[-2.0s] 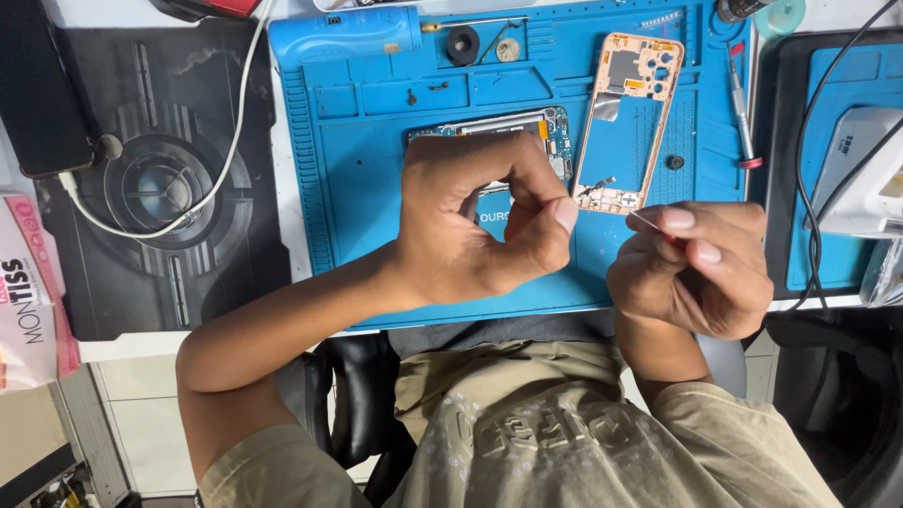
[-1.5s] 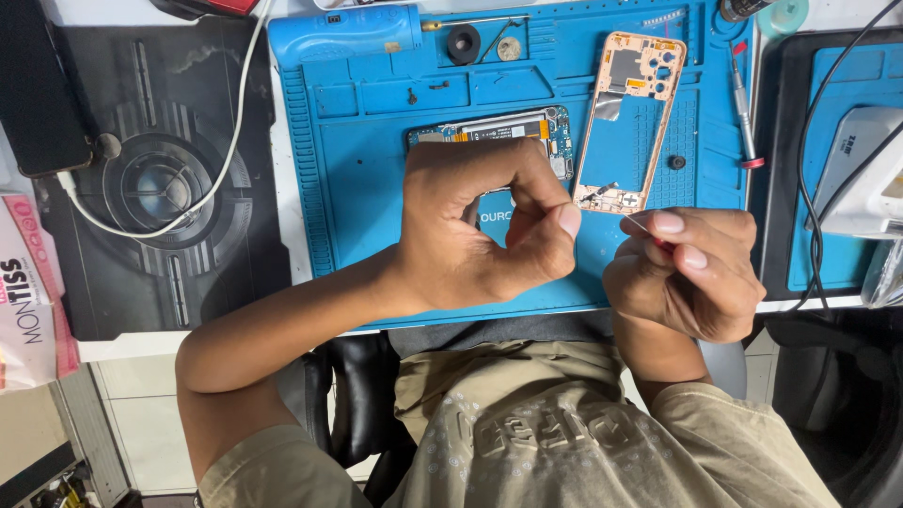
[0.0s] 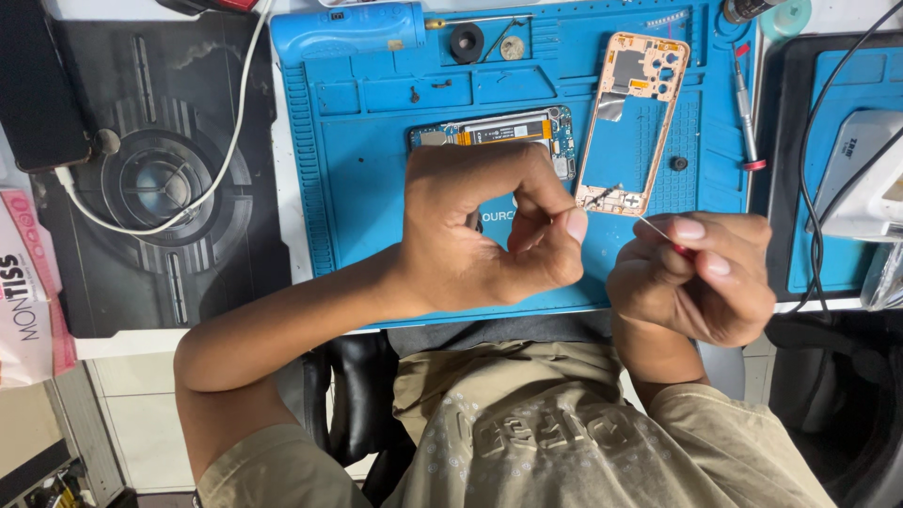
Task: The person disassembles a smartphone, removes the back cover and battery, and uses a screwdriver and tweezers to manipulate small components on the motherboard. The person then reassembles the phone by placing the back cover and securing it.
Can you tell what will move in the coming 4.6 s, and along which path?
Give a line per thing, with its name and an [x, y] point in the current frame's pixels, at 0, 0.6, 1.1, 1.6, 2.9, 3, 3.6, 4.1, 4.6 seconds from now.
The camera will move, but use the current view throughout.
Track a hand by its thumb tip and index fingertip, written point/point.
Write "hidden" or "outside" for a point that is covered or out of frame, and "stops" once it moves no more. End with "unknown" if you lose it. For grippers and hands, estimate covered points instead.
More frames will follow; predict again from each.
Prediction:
small black flex cable: [602, 196] hidden hidden hidden [579, 145] [579, 145] [580, 149] [580, 154] [580, 157]
red-handled needle tool: [674, 244] hidden hidden hidden [642, 191] [638, 194] [642, 191] [644, 192] [645, 198]
left hand: [590, 210]/[552, 228] [512, 56]/[501, 75] [523, 48]/[509, 74] [521, 47]/[513, 68] [563, 161]/[529, 180] [563, 161]/[528, 181] [564, 169]/[530, 187] [566, 173]/[534, 192] [564, 174]/[533, 197]
right hand: [683, 245]/[722, 249] [522, 212]/[530, 207] [516, 221]/[520, 213] [519, 227]/[513, 216] [665, 173]/[683, 194] [658, 174]/[675, 197] [666, 175]/[678, 197] [666, 177]/[682, 200] [664, 182]/[680, 206]

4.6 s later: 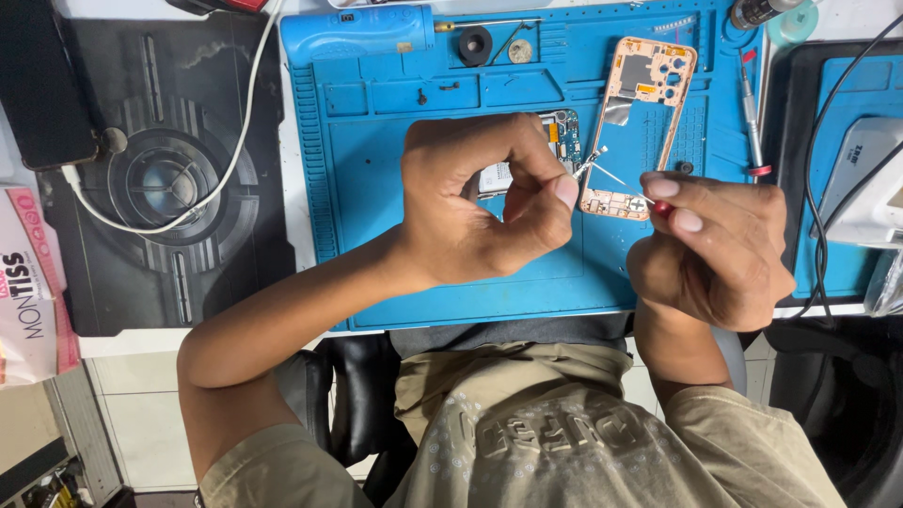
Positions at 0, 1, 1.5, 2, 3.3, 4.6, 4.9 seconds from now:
small black flex cable: [590, 161] [595, 160] [597, 160] [618, 156] [567, 52] [567, 208] [577, 212]
red-handled needle tool: [652, 202] [651, 211] [677, 214] [774, 183] hidden [720, 137] [720, 140]
small black bottle: [475, 228] [475, 228] [475, 228] [475, 228] [475, 228] [517, 168] [526, 174]
right hand: [672, 187]/[687, 210] [674, 192]/[686, 216] [696, 201]/[722, 216] [766, 194]/[798, 182] [710, 152]/[710, 139] [670, 161]/[676, 143] [676, 175]/[691, 152]

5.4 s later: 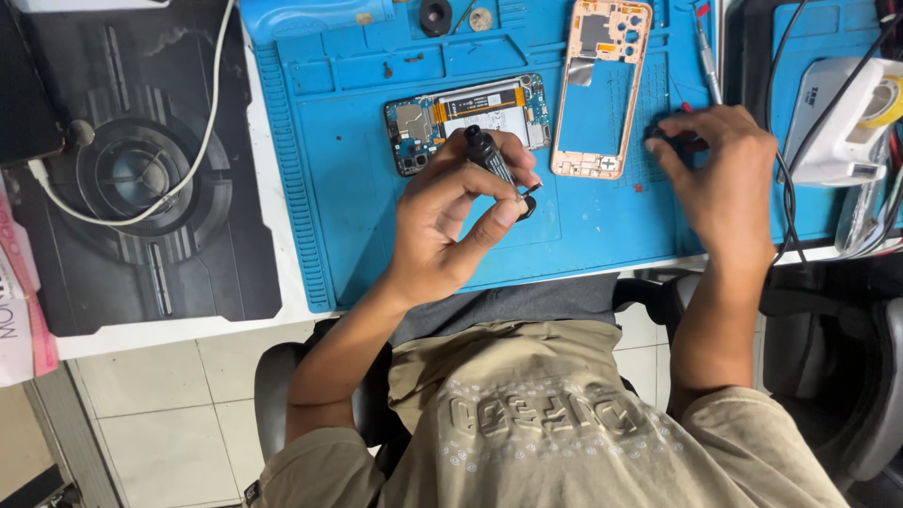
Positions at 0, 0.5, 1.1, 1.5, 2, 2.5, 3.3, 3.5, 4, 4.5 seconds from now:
small black flex cable: [531, 190] [570, 183] [610, 201] [611, 205] [613, 205] [562, 181] [590, 190] stops
red-handled needle tool: [687, 109] [758, 54] [624, 179] [619, 188] [620, 185] [622, 181] [656, 198] [670, 205] [676, 206] [660, 195]
small black bottle: [490, 159] [519, 147] [557, 159] [560, 159] [566, 156] [498, 140] [556, 168] [557, 174] stops
left hand: [517, 211]/[511, 209] [555, 203]/[546, 201] [593, 219]/[584, 212] [600, 219]/[591, 215] [603, 221]/[595, 217] [557, 198]/[548, 191] [571, 205]/[567, 193] [570, 208]/[565, 197] [571, 207]/[557, 199] [570, 210]/[558, 202]
right hand: [660, 143]/[673, 124] [713, 99]/[715, 79] [588, 212]/[604, 201] [584, 217]/[602, 210] [583, 216]/[601, 211] [601, 203]/[610, 199] [719, 194]/[707, 160] [701, 232]/[685, 186] [683, 230]/[686, 182] [676, 217]/[674, 171]

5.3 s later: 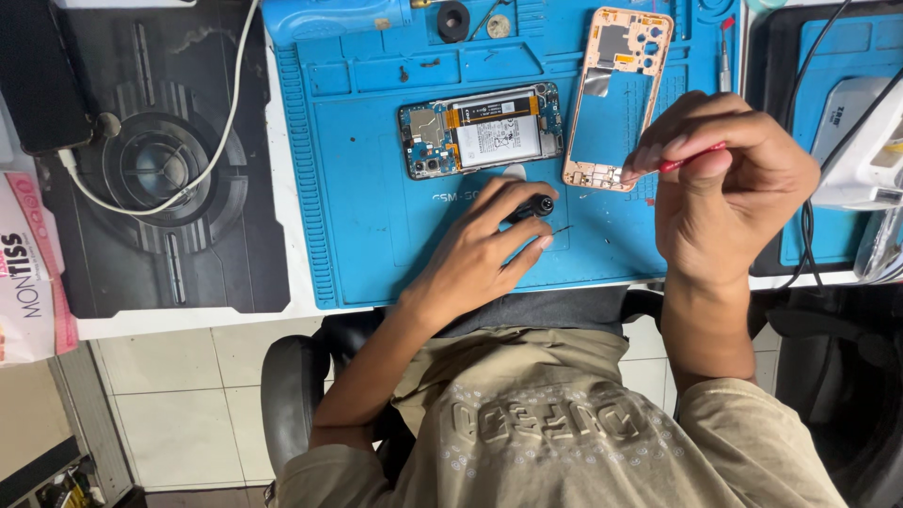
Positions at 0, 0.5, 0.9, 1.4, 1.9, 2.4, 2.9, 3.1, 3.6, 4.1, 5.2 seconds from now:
small black flex cable: [560, 231] [558, 238] [562, 214] [572, 165] [572, 167] [571, 171] [573, 175] stops
red-handled needle tool: [674, 164] [683, 156] [722, 151] [652, 197] [635, 204] [625, 208] stops
left hand: [549, 245]/[544, 236] [546, 251]/[538, 245] [543, 264]/[536, 256] [556, 175]/[541, 179] [555, 184]/[535, 188] [559, 188]/[540, 192] [559, 194]/[540, 194] [560, 194]/[540, 194] stops
right hand: [707, 161]/[672, 152] [718, 154]/[681, 148] [732, 164]/[732, 139] [656, 182]/[680, 192] [624, 201]/[654, 202] [611, 210]/[645, 204] [614, 210]/[646, 207] [620, 206]/[651, 200] [617, 206]/[650, 201] [616, 207]/[647, 205] [615, 207]/[648, 208]

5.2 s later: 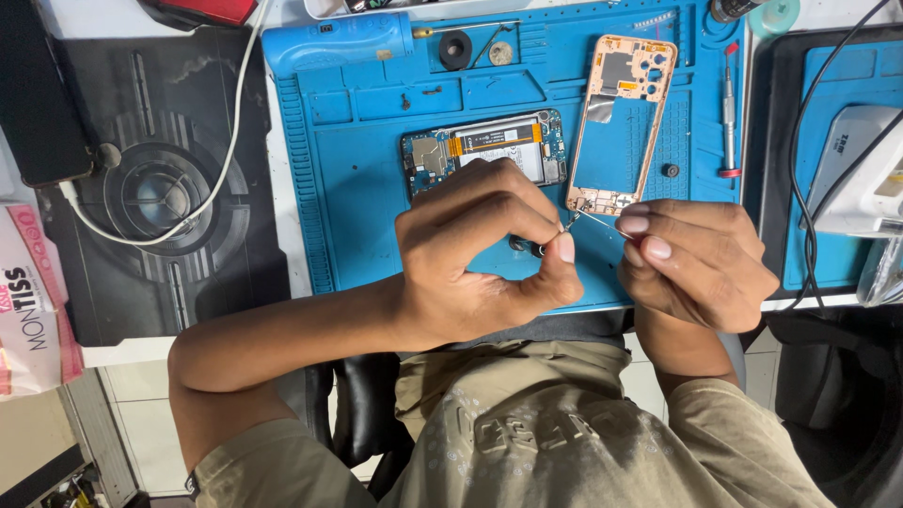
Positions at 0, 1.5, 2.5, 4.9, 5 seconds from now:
right hand: [619, 240]/[652, 242] [618, 240]/[651, 239] [608, 248]/[642, 244] [605, 257]/[637, 249] [605, 257]/[637, 249]

